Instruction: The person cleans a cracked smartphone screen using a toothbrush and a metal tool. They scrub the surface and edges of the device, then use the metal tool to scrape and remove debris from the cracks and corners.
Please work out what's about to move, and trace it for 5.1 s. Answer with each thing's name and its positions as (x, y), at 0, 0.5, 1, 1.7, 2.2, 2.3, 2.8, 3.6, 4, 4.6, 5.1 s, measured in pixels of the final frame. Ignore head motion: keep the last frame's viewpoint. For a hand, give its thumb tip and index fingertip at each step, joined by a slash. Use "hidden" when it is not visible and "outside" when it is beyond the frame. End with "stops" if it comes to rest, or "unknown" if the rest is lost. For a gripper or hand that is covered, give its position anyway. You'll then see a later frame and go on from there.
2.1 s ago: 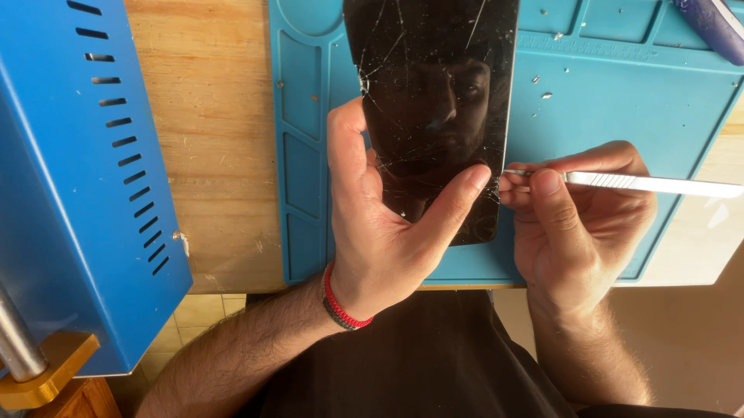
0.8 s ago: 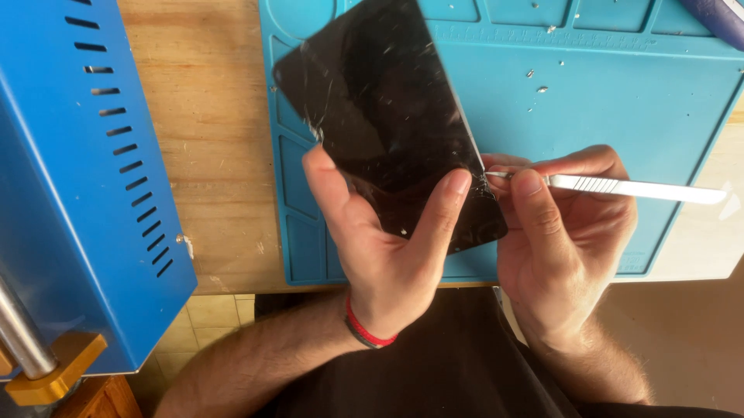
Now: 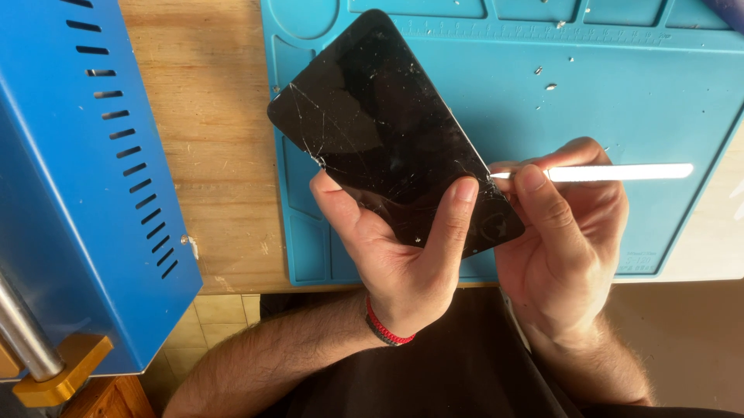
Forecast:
cracked black smartphone screen: (393, 137) (395, 128) (399, 127) (463, 189) (457, 197) (384, 142) (346, 103) (352, 104) (352, 108) (369, 107) (423, 110)
metal scalpel: (593, 173) (581, 157) (592, 157) (581, 227) (600, 198) (660, 128) (636, 25) (664, 19) (640, 23) (743, 164) (633, 178)
left hand: (464, 181)/(377, 165) (467, 175)/(383, 156) (471, 174)/(390, 147) (496, 222)/(443, 244) (478, 221)/(447, 227) (462, 191)/(380, 190) (421, 152)/(334, 114) (426, 151)/(339, 109) (422, 153)/(336, 109) (437, 166)/(349, 116) (475, 185)/(394, 120)
right hand: (529, 172)/(533, 177) (527, 162)/(523, 171) (545, 156)/(548, 161) (509, 208)/(520, 206) (554, 186)/(563, 182) (580, 99)/(596, 110) outside/(581, 1) outside outside outside/(657, 124) (568, 177)/(582, 174)

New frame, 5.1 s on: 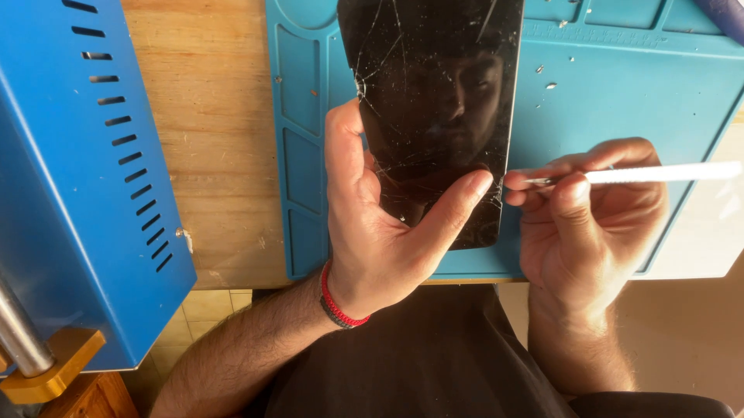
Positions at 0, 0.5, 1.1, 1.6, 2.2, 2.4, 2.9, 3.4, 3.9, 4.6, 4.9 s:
cracked black smartphone screen: (432, 102) (425, 103) (405, 115) (409, 113) (411, 113) (413, 110) (427, 117) (423, 111) (404, 142) (438, 220) (382, 131)
metal scalpel: (634, 175) (624, 180) (625, 175) (618, 163) (621, 158) (612, 148) (586, 138) (596, 139) (593, 234) (571, 238) (670, 147)
left hand: (482, 179)/(403, 112) (478, 172)/(396, 110) (478, 170)/(390, 134) (476, 166)/(392, 128) (479, 159)/(395, 124) (482, 156)/(395, 117) (482, 152)/(401, 111) (485, 158)/(400, 120) (476, 185)/(396, 160) (501, 214)/(448, 230) (467, 182)/(352, 149)
right hand: (570, 174)/(583, 171) (552, 173)/(571, 174) (557, 161)/(570, 169) (542, 160)/(563, 167) (536, 157)/(553, 169) (533, 152)/(542, 165) (534, 148)/(535, 157) (544, 163)/(550, 165) (521, 209)/(531, 183) (509, 199)/(516, 199) (584, 114)/(598, 136)

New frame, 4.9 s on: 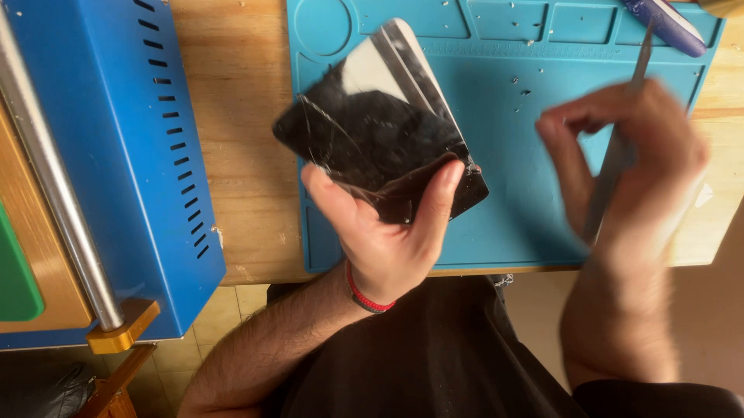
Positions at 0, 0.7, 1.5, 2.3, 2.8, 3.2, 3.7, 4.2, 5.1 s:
cracked black smartphone screen: (384, 130) (388, 116) (387, 117) (389, 121) (428, 114) (440, 111) (442, 111) (443, 113) (449, 115)
metal scalpel: (621, 134) (694, 144) (535, 247) (540, 243) (626, 163) (607, 169) (606, 161) (610, 161) (592, 155)
left hand: (456, 170)/(360, 145) (452, 161)/(378, 136) (449, 148)/(380, 126) (450, 148)/(377, 126) (473, 167)/(409, 120) (480, 163)/(422, 116) (481, 161)/(426, 120) (480, 160)/(427, 120) (481, 160)/(425, 101)
right hand: (550, 111)/(564, 129) (659, 113)/(642, 103) (487, 190)/(504, 198) (496, 184)/(509, 190) (567, 169)/(567, 165) (547, 162)/(549, 168) (552, 157)/(553, 162) (555, 159)/(557, 160) (539, 159)/(549, 160)

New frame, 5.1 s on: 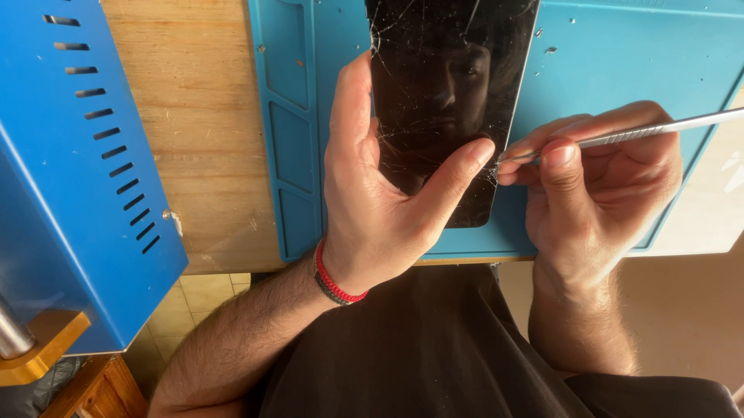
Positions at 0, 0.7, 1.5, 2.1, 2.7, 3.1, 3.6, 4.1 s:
cracked black smartphone screen: (449, 79) (456, 79) (456, 80) (446, 81) (399, 87) (402, 86) (415, 88) (430, 87)
metal scalpel: (628, 136) (626, 144) (627, 142) (617, 146) (612, 148) (601, 143) (607, 138) (606, 139)
left hand: (487, 141)/(418, 58) (486, 140)/(406, 30) (487, 139)/(387, 19) (481, 134)/(377, 21) (462, 137)/(360, 75) (461, 135)/(360, 69) (470, 134)/(370, 62) (475, 135)/(371, 37)
right hand: (559, 139)/(569, 140) (557, 142)/(569, 143) (569, 140)/(577, 143) (552, 140)/(568, 142) (553, 137)/(563, 146) (534, 137)/(553, 141) (539, 141)/(556, 141) (542, 143)/(555, 146)

